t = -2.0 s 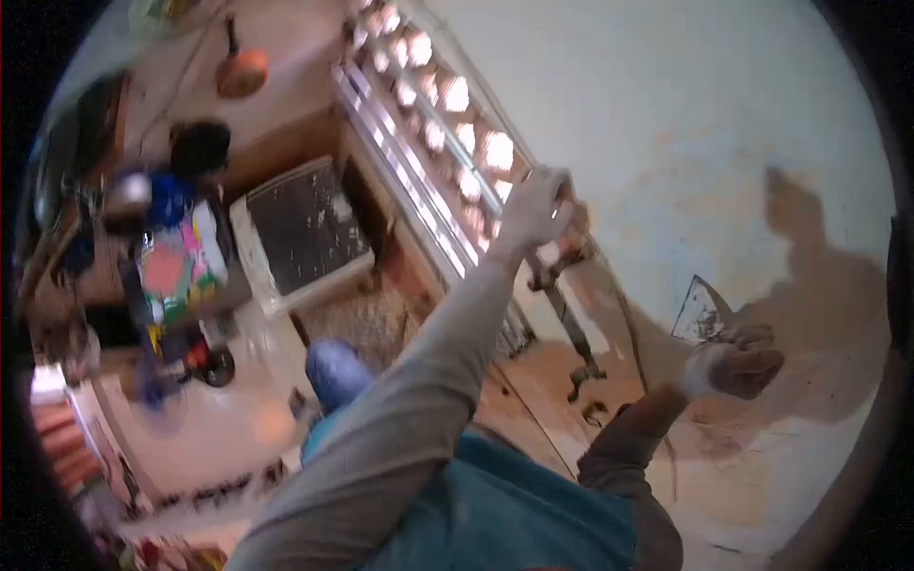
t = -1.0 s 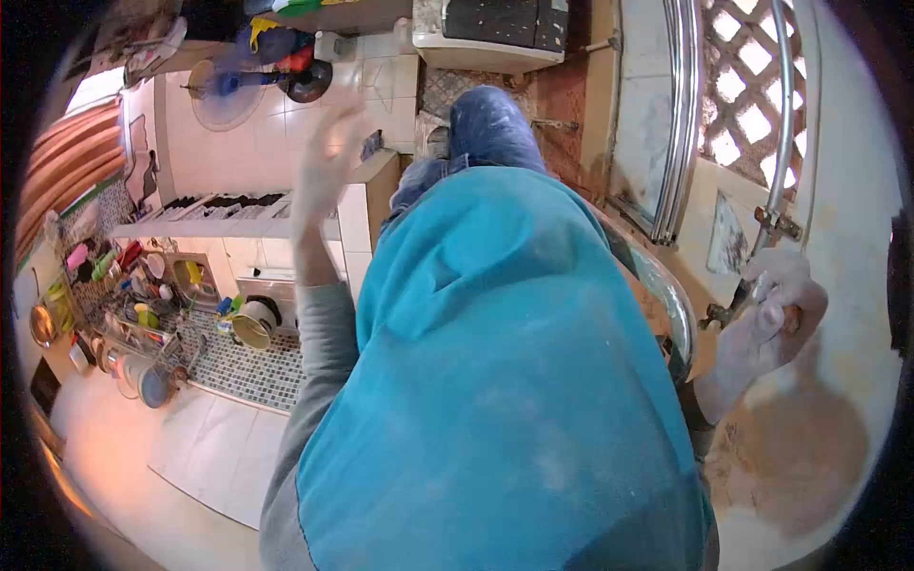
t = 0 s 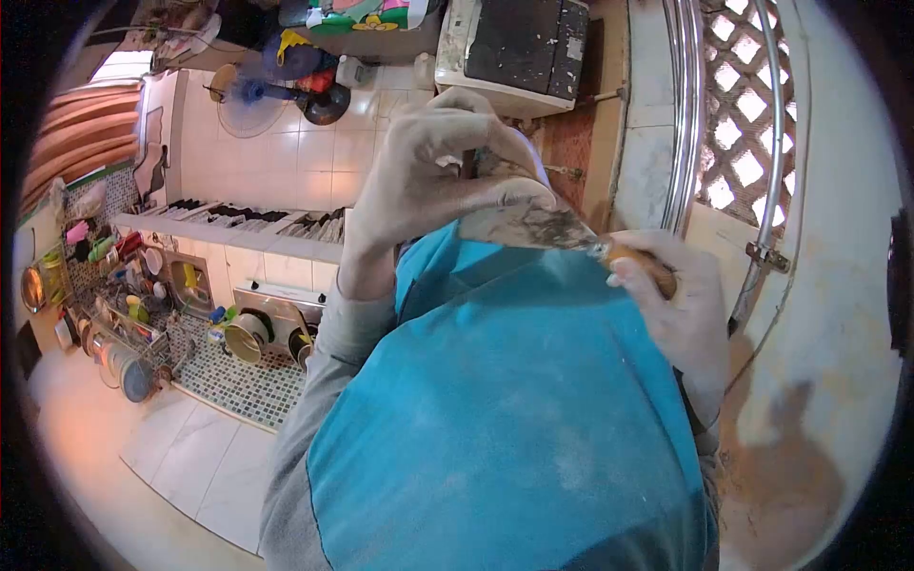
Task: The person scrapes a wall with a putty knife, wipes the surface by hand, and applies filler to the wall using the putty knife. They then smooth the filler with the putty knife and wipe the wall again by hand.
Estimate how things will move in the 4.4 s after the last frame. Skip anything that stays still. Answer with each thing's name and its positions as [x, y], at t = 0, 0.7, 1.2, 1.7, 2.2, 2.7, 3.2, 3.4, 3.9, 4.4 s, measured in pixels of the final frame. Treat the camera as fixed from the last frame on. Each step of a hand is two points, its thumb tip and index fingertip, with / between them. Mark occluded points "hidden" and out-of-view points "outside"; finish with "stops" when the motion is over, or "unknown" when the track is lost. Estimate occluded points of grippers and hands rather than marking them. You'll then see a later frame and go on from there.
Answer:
putty knife with wooden handle: [560, 233] [585, 201] [618, 204] [821, 281] [816, 399] [812, 395] [812, 398] [812, 398] [817, 401] [821, 407]
left hand: [533, 197]/[524, 171] [580, 157]/[528, 7] [632, 310]/[693, 232] [436, 98]/[439, 62] [474, 111]/[481, 86] [570, 138]/[563, 105] [582, 142]/[566, 113] [583, 135]/[566, 107] [593, 134]/[574, 106] [631, 146]/[627, 122]
right hand: [620, 259]/[619, 241] [610, 250]/[627, 246] [623, 264]/[636, 241] [802, 324]/[818, 304] [803, 398]/[814, 416] [796, 395]/[812, 412] [795, 398]/[813, 415] [796, 398]/[813, 413] [801, 403]/[817, 418] [802, 405]/[819, 421]

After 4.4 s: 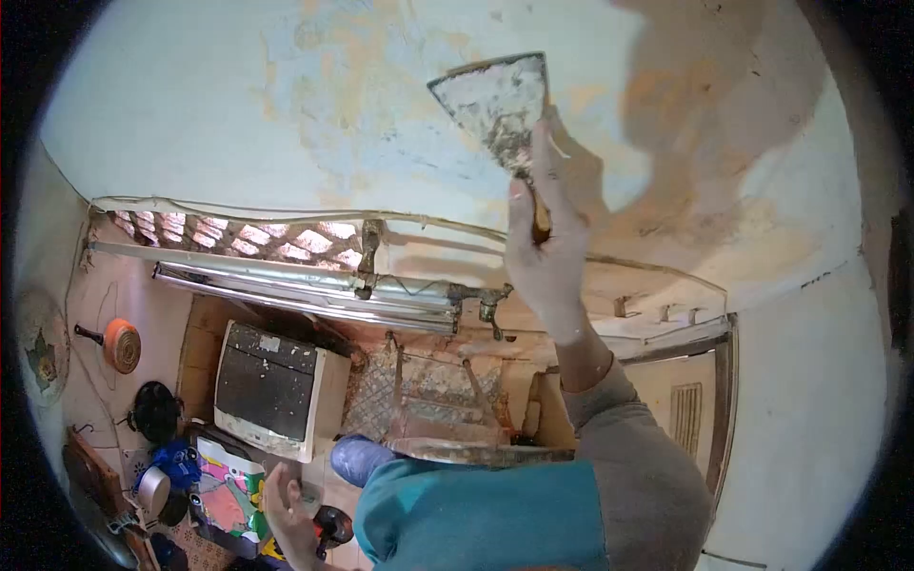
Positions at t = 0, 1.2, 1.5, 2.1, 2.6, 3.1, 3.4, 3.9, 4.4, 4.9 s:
putty knife with wooden handle: [511, 143] [473, 195] [497, 352] [484, 359] [490, 383] [520, 395] [514, 390] hidden hidden hidden
left hand: [293, 483]/[281, 469] [463, 311]/[486, 206] [481, 455]/[466, 399] [480, 447]/[465, 422] [480, 449]/[463, 433] [478, 448]/[457, 436] [471, 443]/[460, 429] [448, 429]/[442, 434] [421, 418]/[417, 400] [416, 423]/[411, 399]
right hand: [512, 201]/[538, 136] [504, 259]/[515, 196] [503, 387]/[510, 377] [499, 383]/[518, 372] [496, 403]/[517, 393] [493, 397]/[515, 385] [498, 394]/[521, 391] [501, 395]/[517, 394] [502, 396]/[512, 395] [493, 397]/[507, 396]

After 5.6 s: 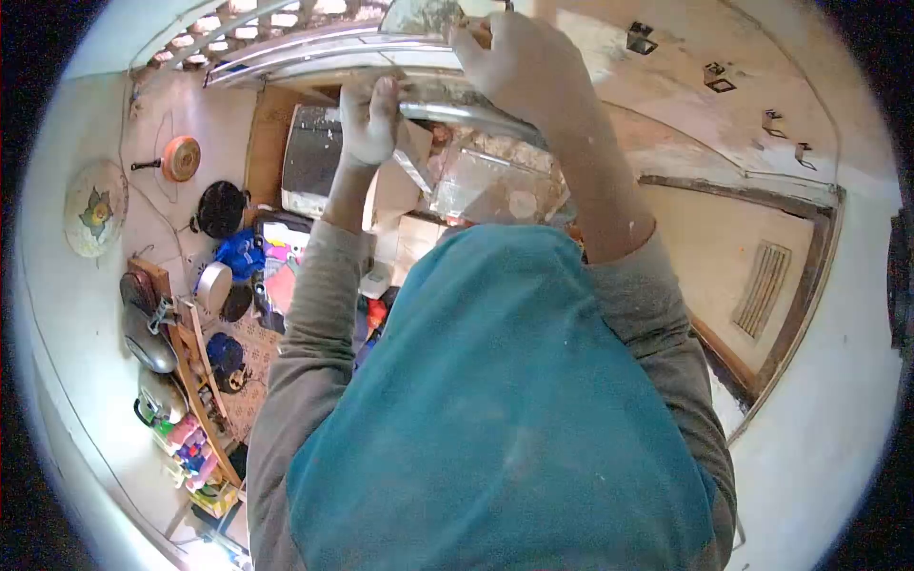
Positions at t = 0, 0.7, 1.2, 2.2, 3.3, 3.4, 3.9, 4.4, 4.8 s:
putty knife with wooden handle: [443, 20] outside outside hidden hidden hidden hidden hidden hidden
left hand: [390, 76]/[405, 73] [412, 98]/[410, 114] outside unknown
right hand: [450, 37]/[494, 45] [483, 21]/[506, 7] outside outside unknown

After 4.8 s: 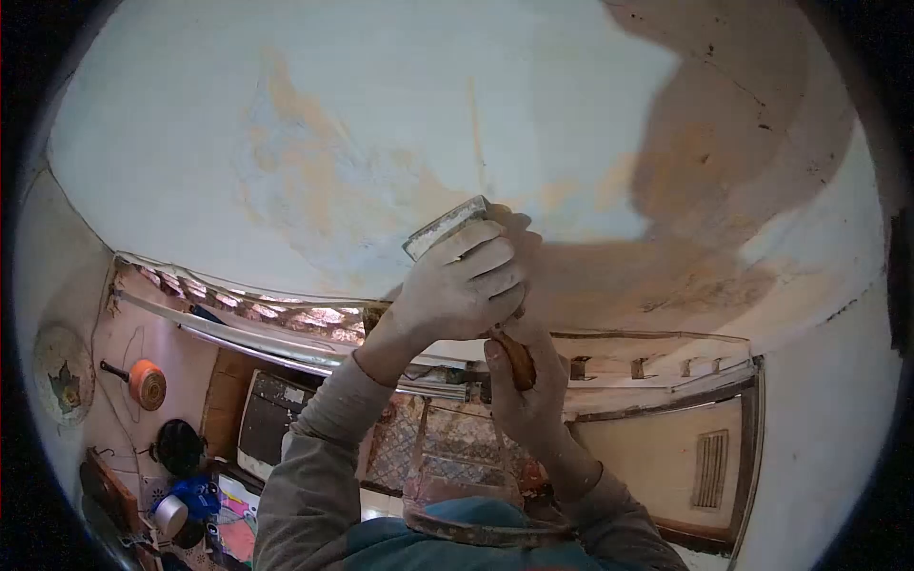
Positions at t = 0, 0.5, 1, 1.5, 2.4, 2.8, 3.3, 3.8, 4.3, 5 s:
putty knife with wooden handle: [478, 285] [475, 276] [448, 202] [437, 295] [442, 286] [442, 289] [439, 275] [429, 262] [414, 166] [447, 275]
left hand: [499, 301]/[505, 289] [497, 290]/[502, 282] [485, 221]/[492, 191] [453, 312]/[466, 295] [454, 306]/[459, 295] [456, 312]/[460, 299] [449, 292]/[456, 284] [442, 274]/[450, 264] [462, 179]/[473, 152] [464, 295]/[472, 280]
right hand: [491, 345]/[495, 327] [490, 328]/[497, 312] [475, 262]/[480, 242] [453, 365]/[462, 335] [451, 349]/[461, 324] [456, 352]/[461, 330] [446, 341]/[453, 320] [437, 324]/[447, 307] [423, 240]/[444, 201] [466, 347]/[474, 323]

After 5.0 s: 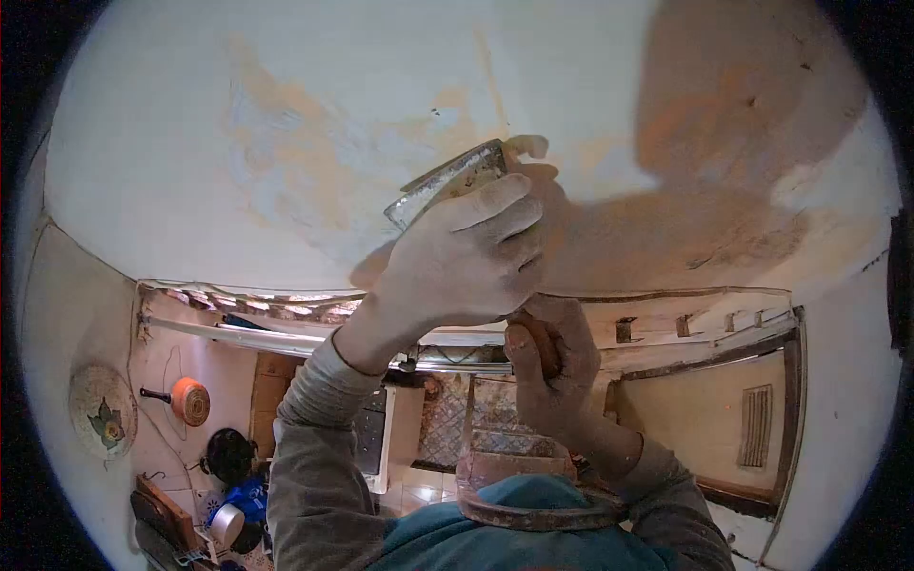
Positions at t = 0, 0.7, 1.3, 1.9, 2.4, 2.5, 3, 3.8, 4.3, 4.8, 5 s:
putty knife with wooden handle: [483, 254] [479, 247] [456, 116] [523, 426] [599, 438] [600, 441] [594, 456] [606, 430] [640, 412] [531, 343] [458, 292]
left hand: [503, 274]/[511, 257] [491, 261]/[504, 248] [483, 145]/[500, 92] [444, 406]/[454, 364] [536, 509]/[511, 498] [531, 504]/[508, 497] [532, 506]/[509, 502] [534, 507]/[515, 507] [543, 522]/[523, 502] stops
right hand: [512, 333]/[518, 305] [497, 319]/[502, 296] [487, 185]/[492, 131] [563, 471]/[556, 439] [600, 483]/[611, 459] [595, 480]/[602, 458] [591, 479]/[598, 457] [608, 466]/[608, 449] [633, 462]/[636, 438] [550, 419]/[552, 378] [485, 373]/[495, 327]

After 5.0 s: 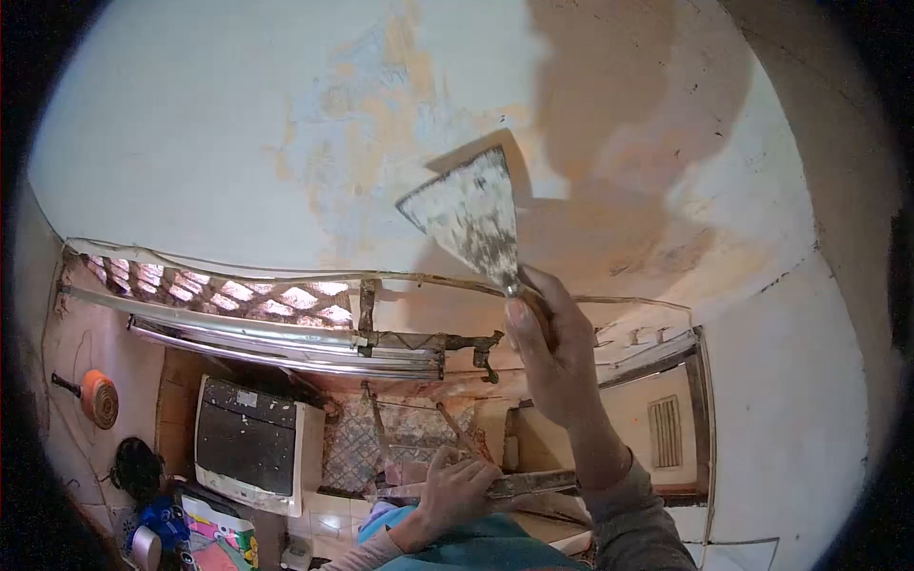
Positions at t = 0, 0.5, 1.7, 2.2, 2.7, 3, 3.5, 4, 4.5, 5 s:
putty knife with wooden handle: [488, 246] [470, 206] [463, 197] [460, 191] [464, 199] [468, 205] [467, 191] [513, 100] [501, 207] [499, 198]
left hand: [514, 495]/[491, 477] [438, 371]/[454, 333] [474, 211]/[480, 191] [464, 207]/[468, 186] [477, 216]/[479, 198] [476, 216]/[483, 206] [471, 206]/[476, 193] [517, 131]/[527, 99] [509, 220]/[510, 212] [501, 217]/[504, 207]
right hand: [513, 304]/[509, 277] [482, 261]/[472, 240] [470, 248]/[469, 209] [473, 233]/[466, 200] [472, 256]/[473, 216] [482, 261]/[478, 224] [481, 238]/[472, 206] [519, 144]/[504, 123] [513, 254]/[502, 231] [514, 240]/[492, 227]

